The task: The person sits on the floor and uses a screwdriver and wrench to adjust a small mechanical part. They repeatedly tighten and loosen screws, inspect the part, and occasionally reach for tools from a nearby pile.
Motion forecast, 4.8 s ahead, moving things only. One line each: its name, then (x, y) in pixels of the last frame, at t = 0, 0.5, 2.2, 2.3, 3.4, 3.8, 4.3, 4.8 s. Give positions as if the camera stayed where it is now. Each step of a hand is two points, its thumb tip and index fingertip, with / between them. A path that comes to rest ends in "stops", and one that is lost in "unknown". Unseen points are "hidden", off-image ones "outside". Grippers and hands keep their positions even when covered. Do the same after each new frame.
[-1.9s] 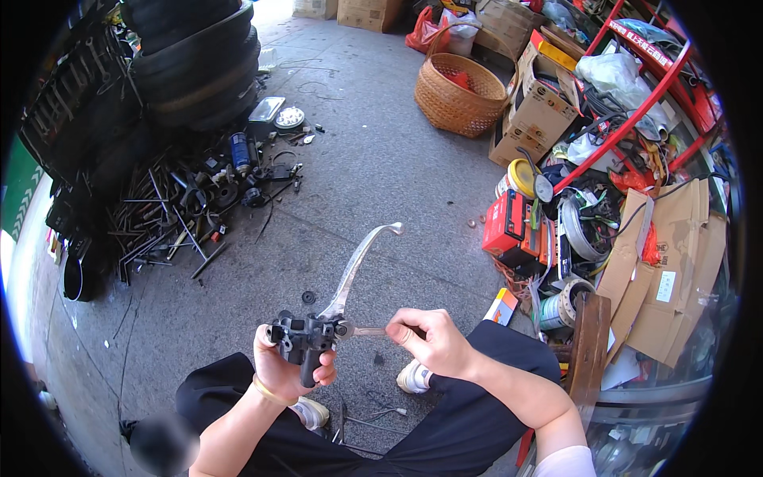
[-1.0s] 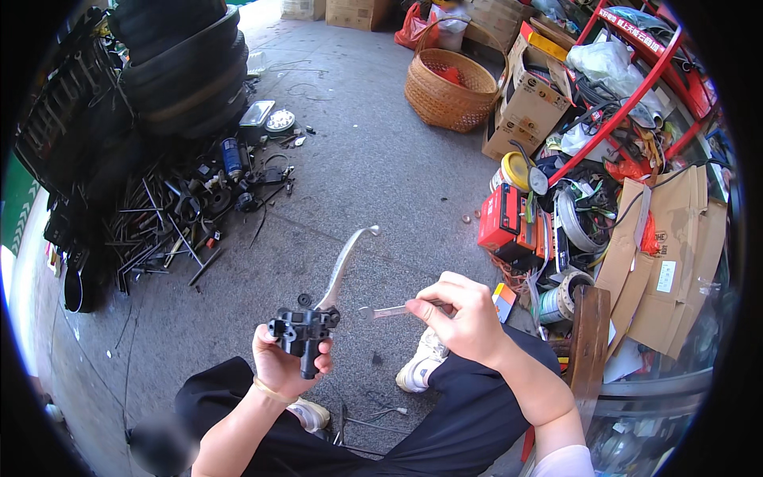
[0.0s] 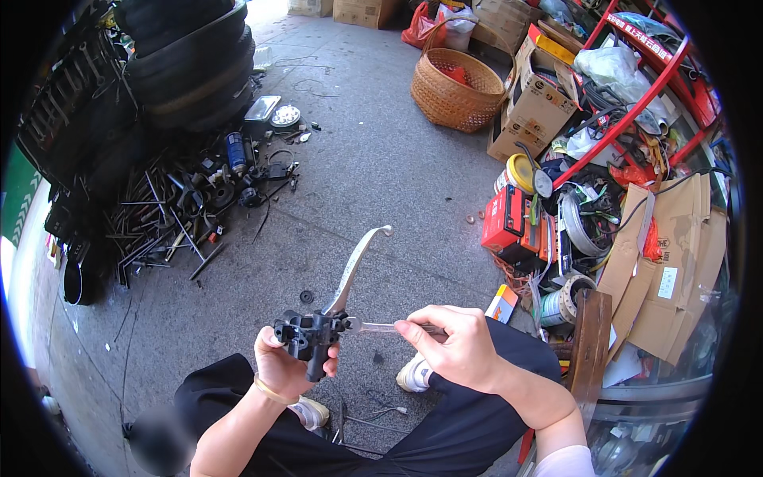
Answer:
silver combination wrench: (390, 328) (391, 329) (381, 319) (382, 319) (401, 310) (383, 314) (382, 317) (402, 277)
left hand: (274, 335)/(331, 323) (287, 338)/(337, 323) (268, 342)/(323, 318) (268, 342)/(322, 317) (271, 342)/(328, 320) (271, 343)/(320, 314) (274, 347)/(311, 315) (280, 351)/(320, 311)
right hand: (404, 328)/(408, 326) (399, 337)/(410, 330) (394, 317)/(388, 319) (393, 317)/(387, 319) (417, 305)/(416, 306) (394, 308)/(386, 320) (393, 315)/(391, 319) (381, 319)/(402, 328)

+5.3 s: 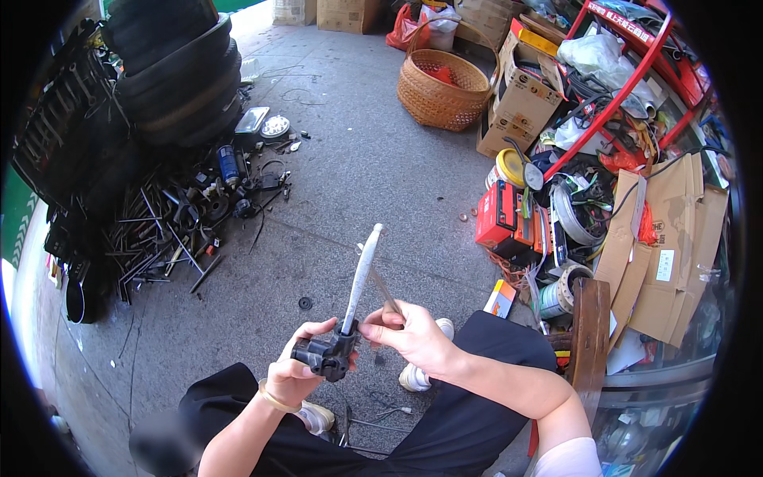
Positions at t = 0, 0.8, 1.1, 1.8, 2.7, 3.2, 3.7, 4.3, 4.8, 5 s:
right hand: (366, 325)/(376, 330) (366, 325)/(369, 328) (369, 320)/(380, 326) (369, 320)/(373, 324) (372, 321)/(372, 330) (380, 315)/(371, 318) (382, 304)/(374, 318) (371, 321)/(387, 328) (369, 328)/(392, 327) (369, 328)/(388, 329)

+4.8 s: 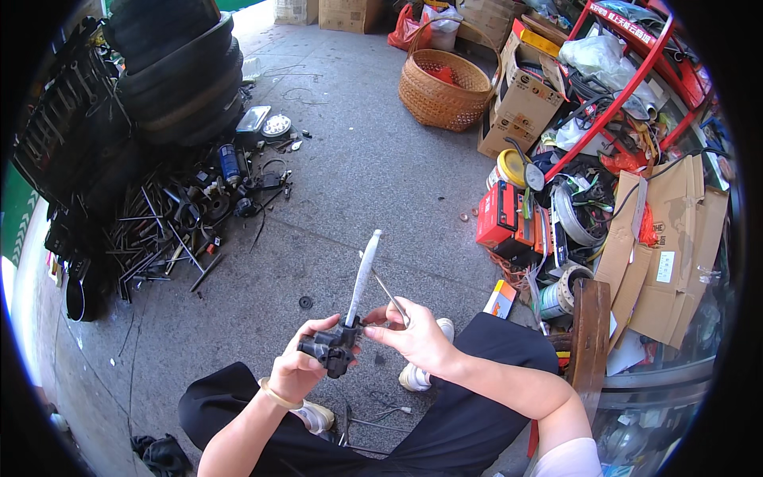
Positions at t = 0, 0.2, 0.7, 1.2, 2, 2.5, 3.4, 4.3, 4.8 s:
black brake master cylinder with silver lever: (336, 343) (336, 343) (338, 345) (327, 341) (315, 341) (302, 355) (333, 354) (326, 352) (324, 345)
silver combination wrench: (385, 290) (382, 295) (382, 297) (385, 290) (376, 260) (370, 236) (437, 241) (363, 335) (375, 346)
left hand: (316, 367)/(336, 318) (315, 365)/(335, 316) (318, 368)/(338, 318) (306, 362)/(328, 314) (295, 355)/(312, 321) (261, 369)/(306, 329) (330, 387)/(318, 331) (333, 379)/(311, 347) (331, 374)/(314, 349)
right hand: (370, 327)/(393, 326) (370, 328)/(389, 329) (372, 325)/(387, 329) (371, 330)/(379, 326) (374, 348)/(385, 348) (374, 258)/(357, 268) (462, 265)/(430, 297) (380, 342)/(402, 340) (386, 344)/(400, 340)

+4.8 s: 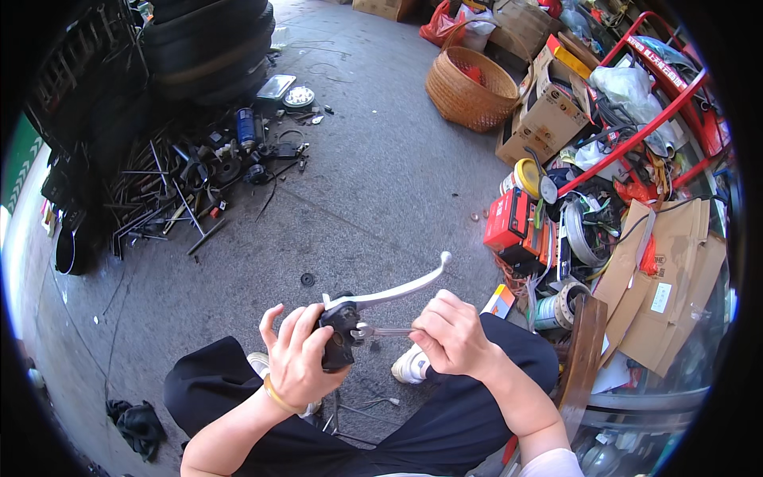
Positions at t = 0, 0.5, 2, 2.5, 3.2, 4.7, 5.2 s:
black brake master cylinder with silver lever: (340, 327) (341, 331) (345, 338) (350, 338) (372, 397) (357, 357) (343, 344)
silver combination wrench: (397, 333) (393, 324) (385, 322) (394, 313) (399, 359) (418, 351) (379, 335)
left hand: (341, 358)/(331, 330) (335, 357)/(332, 335) (346, 372)/(333, 334) (346, 373)/(341, 338) (352, 422)/(366, 393) (351, 392)/(343, 348) (345, 377)/(326, 337)
right hand: (408, 332)/(423, 329) (404, 325)/(418, 327) (397, 325)/(405, 326) (405, 313)/(415, 309) (394, 350)/(407, 339) (436, 373)/(454, 358) (391, 351)/(403, 341)

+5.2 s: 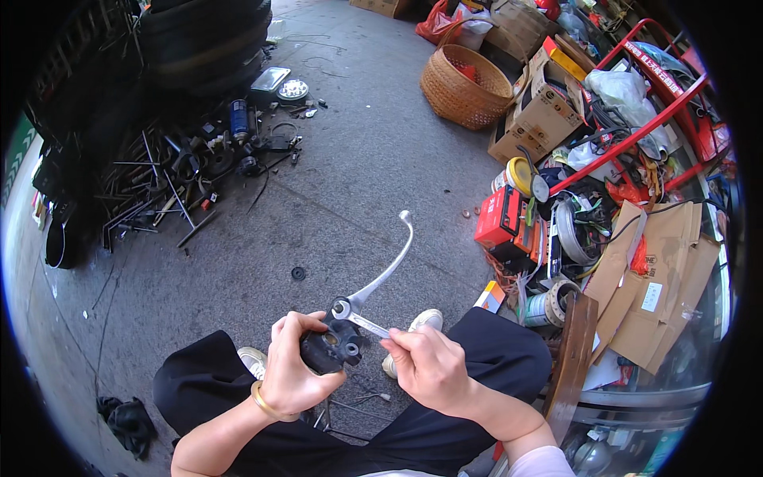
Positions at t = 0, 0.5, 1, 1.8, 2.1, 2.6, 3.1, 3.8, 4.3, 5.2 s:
black brake master cylinder with silver lever: (336, 337) (333, 338) (367, 378) (353, 393) (345, 368) (339, 336) (335, 335) (334, 333) (337, 334) (358, 353)
silver combination wrench: (373, 328) (364, 331) (404, 343) (473, 267) (494, 240) (376, 336) (366, 334) (365, 333) (365, 336) (403, 328)
left hand: (339, 371)/(319, 330) (338, 370)/(316, 332) (349, 400)/(362, 375) (337, 426)/(346, 377) (341, 403)/(336, 355) (340, 371)/(321, 333) (335, 367)/(317, 331) (333, 367)/(317, 331) (335, 367)/(322, 332) (345, 381)/(354, 359)
right hand: (386, 344)/(398, 333) (376, 349)/(387, 339) (413, 332)/(415, 322) (365, 326)/(376, 348) (501, 267)/(488, 275) (390, 342)/(396, 344) (379, 343)/(385, 346) (376, 342)/(382, 351) (376, 343)/(384, 350) (410, 318)/(418, 307)

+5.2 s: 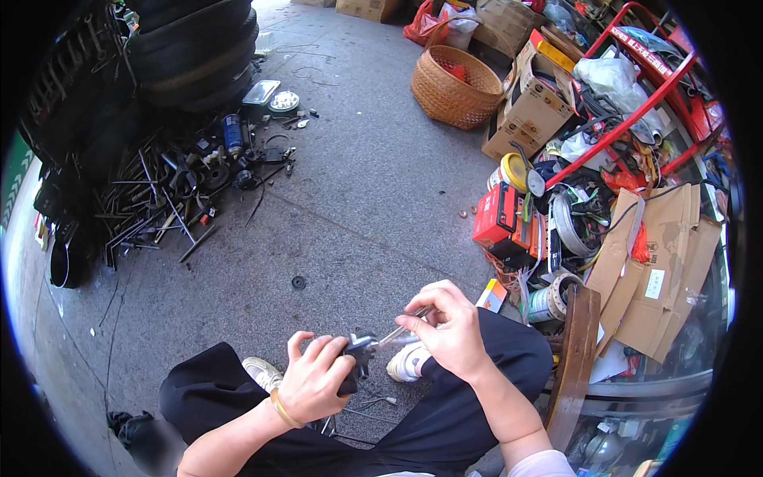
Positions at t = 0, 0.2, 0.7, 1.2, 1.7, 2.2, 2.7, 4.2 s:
black brake master cylinder with silver lever: (355, 358) (364, 371) (373, 383) (329, 337) (338, 344) (354, 361) (331, 338) (362, 384)
silver combination wrench: (397, 332) (396, 347) (388, 344) (366, 315) (377, 310) (381, 338) (371, 312) hidden
left hand: (344, 386)/(350, 363) (347, 399)/(361, 379) (353, 405)/(367, 383) (333, 366)/(313, 335) (336, 371)/(327, 342) (344, 388)/(347, 360) (338, 366)/(319, 336) (354, 399)/(365, 378)
right hand: (404, 322)/(411, 309) (392, 334)/(393, 321) (378, 334)/(367, 305) (386, 308)/(395, 310) (391, 302)/(400, 299) (384, 328)/(389, 319) (396, 301)/(396, 301) (356, 353)/(347, 342)

